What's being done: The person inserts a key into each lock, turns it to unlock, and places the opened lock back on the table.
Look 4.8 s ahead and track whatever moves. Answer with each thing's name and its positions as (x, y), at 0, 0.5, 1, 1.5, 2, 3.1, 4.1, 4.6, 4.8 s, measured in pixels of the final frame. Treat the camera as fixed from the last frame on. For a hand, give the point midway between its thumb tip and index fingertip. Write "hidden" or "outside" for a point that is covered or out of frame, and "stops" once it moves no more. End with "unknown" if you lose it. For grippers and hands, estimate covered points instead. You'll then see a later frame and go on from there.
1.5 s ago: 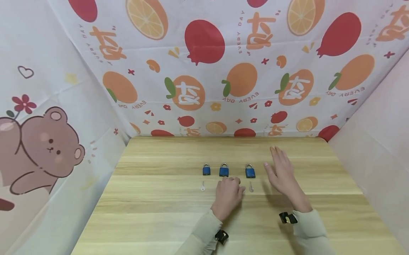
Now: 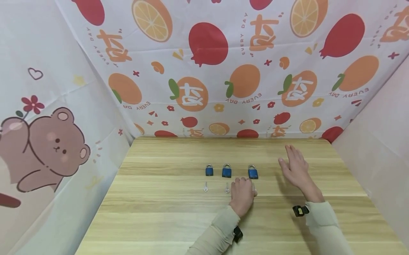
silver key for the large padlock: (255, 190) (255, 189) (254, 188) (254, 188) (253, 189) (251, 185) (243, 175) (238, 169) (238, 168)
left hand: (243, 192) (244, 191) (240, 190) (238, 193) (238, 193) (238, 189) (231, 179) (226, 174) (226, 173)
right hand: (273, 152) (275, 156) (273, 159) (273, 159) (273, 159) (272, 158) (268, 156) (262, 156) (258, 155)

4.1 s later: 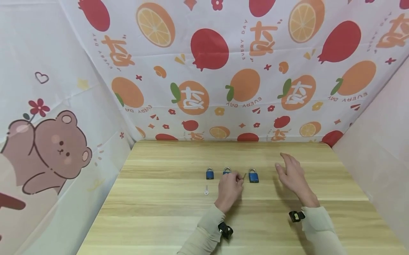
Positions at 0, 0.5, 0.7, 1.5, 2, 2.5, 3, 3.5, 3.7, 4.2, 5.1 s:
silver key for the large padlock: (243, 177) (239, 171) (238, 170) (238, 167) (239, 167) (240, 166) (241, 165) hidden hidden hidden (240, 164)
left hand: (232, 181) (227, 176) (227, 175) (226, 171) (227, 171) (229, 171) (230, 170) (231, 170) (230, 170) (229, 170) (227, 168)
right hand: (269, 158) (262, 158) (258, 158) (250, 157) (244, 158) (239, 159) (232, 160) (228, 161) (226, 162) (225, 162) (225, 166)

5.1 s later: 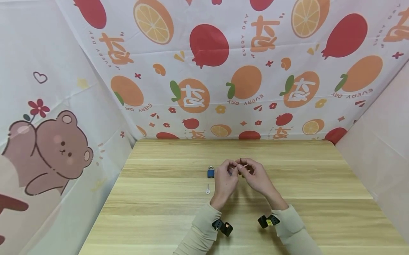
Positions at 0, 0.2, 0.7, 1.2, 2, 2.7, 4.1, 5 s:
silver key for the large padlock: (241, 163) (241, 162) (241, 163) (241, 162) (247, 161) (254, 158) (260, 158) (261, 158)
left hand: (228, 168) (229, 167) (229, 167) (230, 167) (233, 169) (239, 172) (241, 173) (245, 178)
right hand: (226, 165) (226, 165) (227, 164) (230, 165) (235, 162) (243, 159) (249, 160) (251, 161)

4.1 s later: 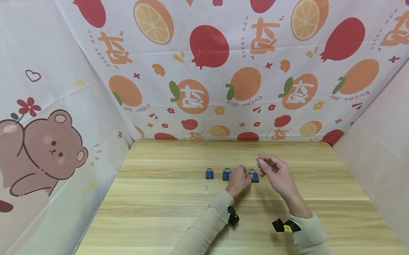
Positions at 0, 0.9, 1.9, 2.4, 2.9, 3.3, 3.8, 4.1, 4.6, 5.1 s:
large blue padlock: (254, 176) (254, 175) (255, 175) (255, 174) (255, 175) (253, 176) (249, 173) (249, 169) (245, 162) (243, 155)
left hand: (239, 175) (243, 179) (244, 178) (244, 178) (244, 178) (242, 178) (239, 174) (239, 171) (236, 162) (233, 155)

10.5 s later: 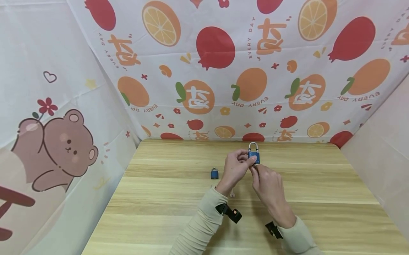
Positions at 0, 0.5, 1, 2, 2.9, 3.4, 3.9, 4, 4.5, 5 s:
large blue padlock: (254, 157) (253, 158) (253, 159) (250, 159) (251, 161) (253, 161) (254, 162) (253, 162) (252, 164) (252, 166)
silver key for the large padlock: (255, 166) (255, 167) (254, 168) (251, 169) (252, 172) (255, 173) (256, 173) (256, 173) (256, 176) (255, 178)
right hand: (243, 171) (243, 172) (243, 173) (245, 164) (243, 162) (245, 162) (246, 162) (246, 162) (245, 165) (244, 167)

